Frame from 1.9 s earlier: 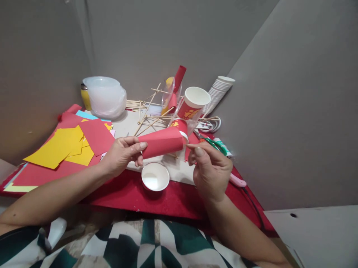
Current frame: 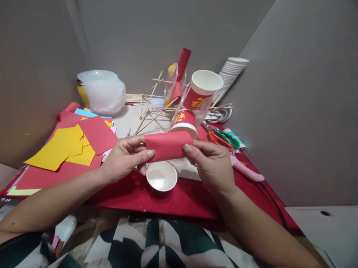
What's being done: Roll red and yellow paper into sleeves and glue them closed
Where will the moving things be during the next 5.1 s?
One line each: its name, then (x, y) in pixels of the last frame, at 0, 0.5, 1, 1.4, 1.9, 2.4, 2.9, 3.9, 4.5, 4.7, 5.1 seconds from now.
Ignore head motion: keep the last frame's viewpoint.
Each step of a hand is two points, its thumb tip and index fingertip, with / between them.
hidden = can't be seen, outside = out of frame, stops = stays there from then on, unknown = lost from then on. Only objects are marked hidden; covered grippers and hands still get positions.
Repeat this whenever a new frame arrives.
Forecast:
red paper sleeve: (167, 146) (202, 134) (240, 126) (314, 114) outside (254, 133) (222, 139) (194, 142) (194, 143) (191, 143) (190, 142)
small red and white paper cup: (162, 177) (162, 177) (159, 173) (134, 112) (134, 102) (133, 94) (136, 103) stops
left hand: (158, 155)/(160, 146) (156, 163)/(161, 162) (153, 186)/(151, 189) (133, 119)/(127, 124) unknown
right hand: (182, 146)/(182, 151) (234, 132)/(228, 144) (291, 124)/(272, 145) outside/(333, 136) unknown

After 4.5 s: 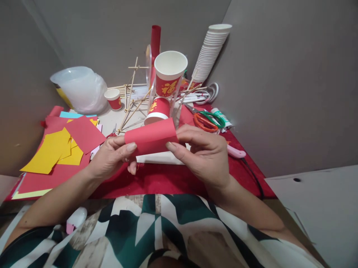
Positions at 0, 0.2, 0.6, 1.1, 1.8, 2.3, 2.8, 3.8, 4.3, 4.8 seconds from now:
red paper sleeve: (151, 137) (150, 137) (151, 136) (152, 145) (141, 172) (146, 169) (146, 145) (149, 159) (149, 146) (148, 151)
left hand: (140, 147)/(138, 153) (141, 145)/(136, 154) (142, 152)/(143, 148) (112, 124)/(119, 130) (149, 174)/(150, 164) (149, 167)/(145, 166) (142, 160)/(144, 162) (148, 163)/(141, 165) (143, 166)/(144, 161) (143, 166)/(147, 165)
right hand: (167, 146)/(169, 150) (165, 145)/(167, 149) (167, 141)/(168, 147) (167, 148)/(169, 153) (153, 171)/(156, 174) (153, 164)/(150, 165) (161, 149)/(159, 127) (152, 161)/(152, 157) (153, 159)/(151, 160) (153, 163)/(148, 162)

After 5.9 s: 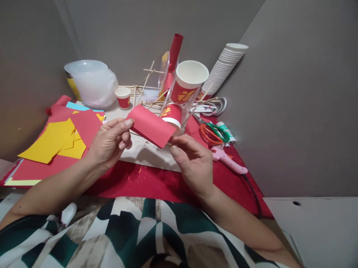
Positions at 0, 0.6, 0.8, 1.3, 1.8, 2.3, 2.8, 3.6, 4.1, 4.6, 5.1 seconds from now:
red paper sleeve: (152, 126) (157, 134) (157, 134) (157, 138) (155, 137) (157, 137) (157, 138) (159, 140) (160, 137) (161, 139) (163, 134)
left hand: (136, 122)/(125, 132) (143, 129)/(135, 135) (143, 130)/(137, 136) (142, 132)/(139, 141) (141, 136)/(137, 143) (141, 136)/(138, 143) (142, 136)/(141, 140) (143, 135)/(139, 145) (143, 133)/(140, 137) (144, 137)/(142, 140) (142, 147)/(142, 148)
right hand: (169, 146)/(167, 142) (165, 148)/(169, 159) (167, 148)/(170, 160) (163, 151)/(165, 158) (165, 151)/(168, 158) (168, 149)/(170, 159) (169, 147)/(171, 161) (167, 147)/(173, 164) (169, 150)/(172, 162) (172, 147)/(178, 164) (173, 149)/(179, 165)

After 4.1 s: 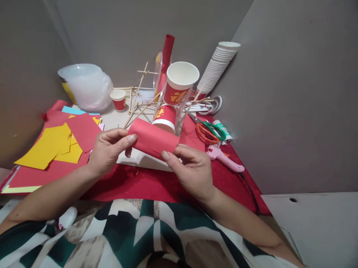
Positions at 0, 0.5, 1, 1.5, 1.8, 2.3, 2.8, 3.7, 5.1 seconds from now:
red paper sleeve: (153, 140) (154, 142) (155, 138) (161, 144) (150, 143) (141, 139) (143, 139) (148, 141) (146, 141)
left hand: (136, 137)/(133, 141) (136, 141)/(135, 144) (134, 151)/(134, 153) (138, 173)/(138, 174) (133, 169)/(137, 168) (130, 154)/(132, 153) (131, 139)/(130, 140) (134, 139)/(133, 138) (135, 138)/(129, 145)
right hand: (162, 153)/(165, 164) (165, 149)/(172, 167) (165, 152)/(172, 168) (170, 150)/(166, 154) (160, 152)/(158, 153) (153, 155)/(150, 157) (151, 158)/(162, 173) (156, 152)/(165, 169) (156, 152)/(164, 169)

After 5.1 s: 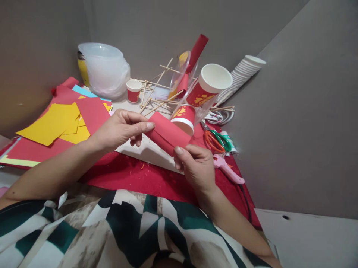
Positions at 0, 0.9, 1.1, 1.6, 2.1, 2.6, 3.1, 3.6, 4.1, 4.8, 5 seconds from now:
red paper sleeve: (168, 134) (169, 132) (169, 132) (171, 131) (171, 132) (171, 132) (172, 139) (170, 137) (169, 133) (172, 128) (175, 128)
left hand: (160, 129)/(151, 135) (161, 126)/(155, 133) (162, 127)/(155, 132) (160, 127)/(156, 133) (160, 128)/(157, 133) (159, 130)/(157, 137) (157, 166)/(166, 170) (154, 163)/(166, 164) (156, 137)/(148, 147) (157, 130)/(154, 135) (157, 133)/(156, 135)
right hand: (175, 147)/(178, 166) (179, 142)/(181, 158) (177, 143)/(180, 157) (176, 145)/(177, 150) (180, 142)/(180, 157) (180, 143)/(180, 155) (180, 151)/(176, 155) (179, 149)/(175, 153) (181, 146)/(179, 160) (179, 143)/(177, 157) (180, 145)/(177, 154)

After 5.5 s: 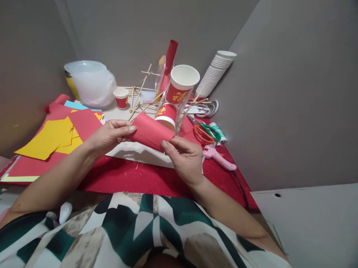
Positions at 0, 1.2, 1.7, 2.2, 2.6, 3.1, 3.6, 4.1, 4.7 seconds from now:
left hand: (139, 131)/(134, 135) (134, 125)/(134, 126) unknown
right hand: (162, 143)/(165, 154) (174, 144)/(180, 124) (182, 136)/(176, 137) (174, 141)/(169, 136) (184, 138)/(176, 141) (166, 142)/(171, 155) (164, 141)/(168, 157) stops

